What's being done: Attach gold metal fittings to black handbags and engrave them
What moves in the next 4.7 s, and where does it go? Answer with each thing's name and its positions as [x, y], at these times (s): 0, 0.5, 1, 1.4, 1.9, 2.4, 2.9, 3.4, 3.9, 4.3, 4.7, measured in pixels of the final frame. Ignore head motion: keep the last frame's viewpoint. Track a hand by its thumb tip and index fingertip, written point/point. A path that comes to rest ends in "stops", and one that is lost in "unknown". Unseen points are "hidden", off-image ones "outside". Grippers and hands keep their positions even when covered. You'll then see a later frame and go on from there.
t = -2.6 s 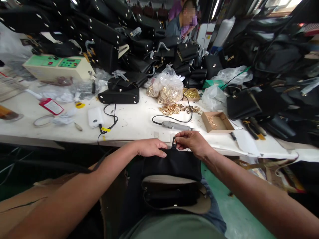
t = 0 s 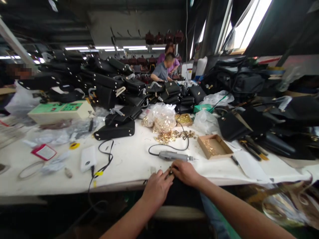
black handbag with beige lining: [178, 209] [181, 215] [180, 216] [180, 216] [179, 216] [180, 215] [180, 214] [178, 210] [179, 212] stops
left hand: [170, 183]/[175, 177] [174, 188]/[176, 177] [174, 189]/[176, 179] [174, 189]/[177, 178] [175, 189]/[177, 178] [174, 188]/[177, 177] [174, 188]/[176, 177] [173, 182]/[174, 177] [172, 183]/[173, 177] stops
right hand: [173, 170]/[172, 172] [174, 172]/[172, 174] [174, 173]/[172, 176] [174, 172]/[175, 174] [175, 173]/[175, 175] [205, 183]/[208, 187] [174, 170]/[171, 169] stops

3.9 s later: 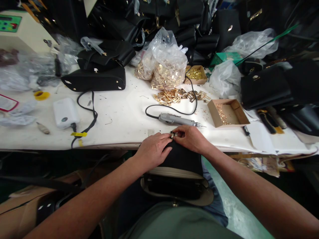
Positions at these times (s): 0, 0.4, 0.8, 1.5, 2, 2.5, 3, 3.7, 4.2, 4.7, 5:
black handbag with beige lining: [175, 174] [176, 174] [176, 174] [174, 173] [173, 169] [173, 166] [174, 170] stops
gold clasp backing plate: hidden hidden hidden hidden hidden hidden [188, 101] [176, 133] [173, 133] [171, 133] [170, 135]
right hand: [175, 137]/[172, 135] [175, 136]/[172, 135] [176, 135]/[172, 133] [174, 132]/[173, 132] [193, 105]/[191, 106] [189, 102]/[190, 100] [190, 98]/[185, 103] [179, 140]/[175, 140] [178, 138]/[172, 135] [175, 140]/[171, 139] [174, 138]/[171, 136]

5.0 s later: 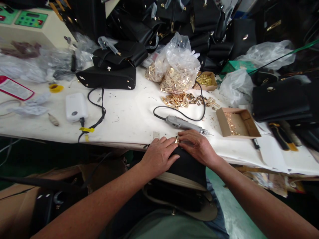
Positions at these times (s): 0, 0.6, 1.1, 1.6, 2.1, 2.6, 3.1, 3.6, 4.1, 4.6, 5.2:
right hand: [180, 143]/[177, 141] [181, 143]/[178, 131] [180, 143]/[177, 130] [181, 141]/[178, 136] stops

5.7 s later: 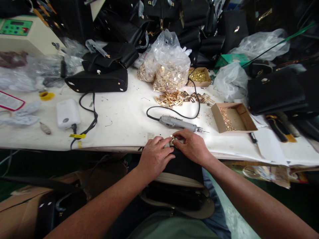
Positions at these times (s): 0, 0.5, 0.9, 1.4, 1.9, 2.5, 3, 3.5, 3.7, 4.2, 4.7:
gray corded electric screwdriver: [179, 123] [179, 123] [179, 123] [179, 123] [179, 123] [179, 123] [179, 123] [179, 123] [179, 123] [185, 108] [203, 105]
left hand: [174, 155]/[173, 151] [174, 155]/[172, 151] [173, 155]/[173, 151] [173, 155]/[173, 150] [172, 156]/[173, 144] stops

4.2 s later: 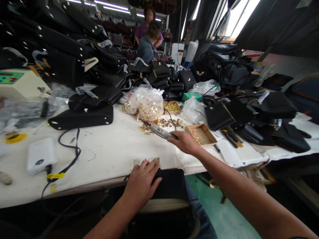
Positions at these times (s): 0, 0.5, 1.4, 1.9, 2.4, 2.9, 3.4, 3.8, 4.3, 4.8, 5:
black handbag with beige lining: [160, 202] [161, 202] [163, 202] [163, 207] stops
gray corded electric screwdriver: [163, 133] [175, 129] [197, 122] [178, 135] [171, 139] [172, 139] [171, 134] [169, 135] [165, 137] stops
left hand: [158, 177]/[160, 165] [160, 174]/[160, 165] [160, 171]/[161, 165] [163, 173]/[161, 166] stops

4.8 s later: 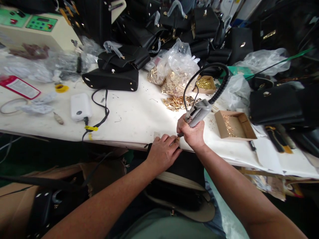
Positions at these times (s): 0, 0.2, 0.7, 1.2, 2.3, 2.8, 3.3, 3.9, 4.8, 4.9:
gray corded electric screwdriver: [195, 116] [194, 115] [260, 103] [239, 108] [209, 121] [209, 121] [209, 122] [209, 121] [200, 122] [200, 123]
right hand: [179, 121]/[181, 128] [176, 120]/[181, 128] [242, 95]/[234, 108] [225, 104]/[223, 114] [195, 116]/[191, 128] [195, 117]/[192, 129] [195, 117]/[191, 129] [196, 116]/[192, 128] [181, 122]/[183, 132] [178, 124]/[183, 133]

